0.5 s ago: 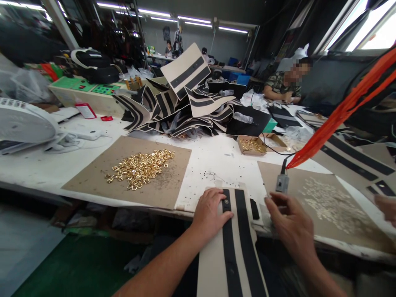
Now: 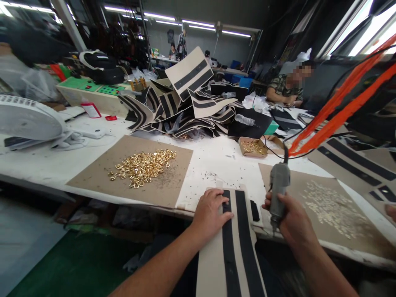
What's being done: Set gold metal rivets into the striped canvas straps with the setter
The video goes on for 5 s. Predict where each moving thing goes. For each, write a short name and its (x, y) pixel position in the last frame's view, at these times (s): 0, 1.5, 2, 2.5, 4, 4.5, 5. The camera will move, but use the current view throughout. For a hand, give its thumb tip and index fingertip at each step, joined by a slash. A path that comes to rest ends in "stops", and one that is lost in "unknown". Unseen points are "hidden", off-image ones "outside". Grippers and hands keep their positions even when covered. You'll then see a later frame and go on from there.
gold metal rivet fitting: hidden hidden hidden hidden (164, 167) (167, 170) (229, 195)

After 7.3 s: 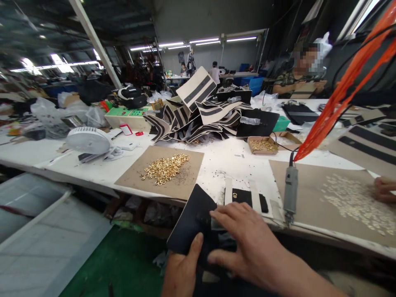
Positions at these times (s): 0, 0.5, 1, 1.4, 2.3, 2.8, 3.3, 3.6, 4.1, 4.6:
beige canvas panel with black stripes: (201, 243) (235, 248) (240, 253) (242, 233) (239, 226) (242, 218) (244, 211) (244, 213) (242, 226) (241, 230)
left hand: (201, 234)/(197, 225) (215, 216)/(205, 196) (237, 226)/(238, 226) (233, 193)/(232, 197) (231, 190)/(230, 186) (236, 193)/(236, 187) (236, 192)/(234, 187) (236, 193)/(234, 187) (234, 196)/(235, 190) (236, 200)/(235, 191)
right hand: (211, 258)/(208, 216) (246, 212)/(237, 214) (244, 221)/(242, 223) (242, 193)/(243, 196) (240, 193)/(243, 194) (240, 190)/(242, 189) (319, 198)/(318, 194) (343, 210)/(339, 209) (321, 206)/(322, 211) (278, 191)/(278, 197)

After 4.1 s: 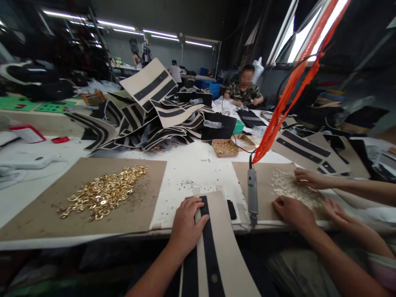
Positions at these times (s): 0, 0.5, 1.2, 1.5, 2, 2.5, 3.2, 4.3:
grey electric screwdriver: (252, 191) (252, 191) (252, 191) (252, 191) (252, 191) (246, 188) (218, 177) (212, 181)
beige canvas panel with black stripes: (215, 252) (214, 257) (214, 260) (215, 262) (215, 259) (215, 258) (213, 259) (212, 264)
small silver backing washer: hidden (244, 201) (215, 208) (203, 210) (204, 212) hidden hidden hidden
right hand: (274, 202)/(275, 206) (245, 201)/(245, 206) (206, 208)/(205, 212) (207, 208)/(207, 212) (238, 198)/(240, 192) (238, 190)/(238, 188) (200, 186)/(205, 194) (194, 194)/(201, 200)

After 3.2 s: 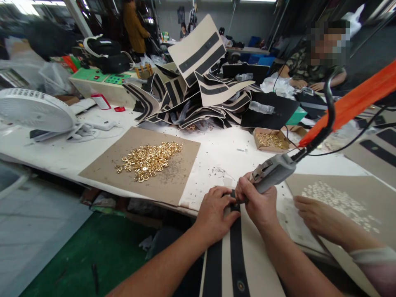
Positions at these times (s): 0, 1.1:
grey electric screwdriver: (267, 173) (258, 177)
right hand: (240, 178)/(244, 188) (231, 185)/(238, 194)

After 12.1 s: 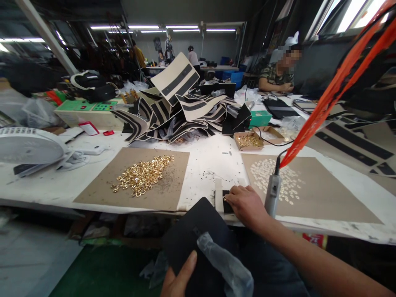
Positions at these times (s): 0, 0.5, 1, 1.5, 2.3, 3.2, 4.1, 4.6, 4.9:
beige canvas panel with black stripes: hidden hidden hidden (216, 265) (240, 262) (233, 240) (229, 234) (228, 228) (228, 226)
right hand: (230, 199)/(231, 205) (224, 208)/(232, 216) unknown

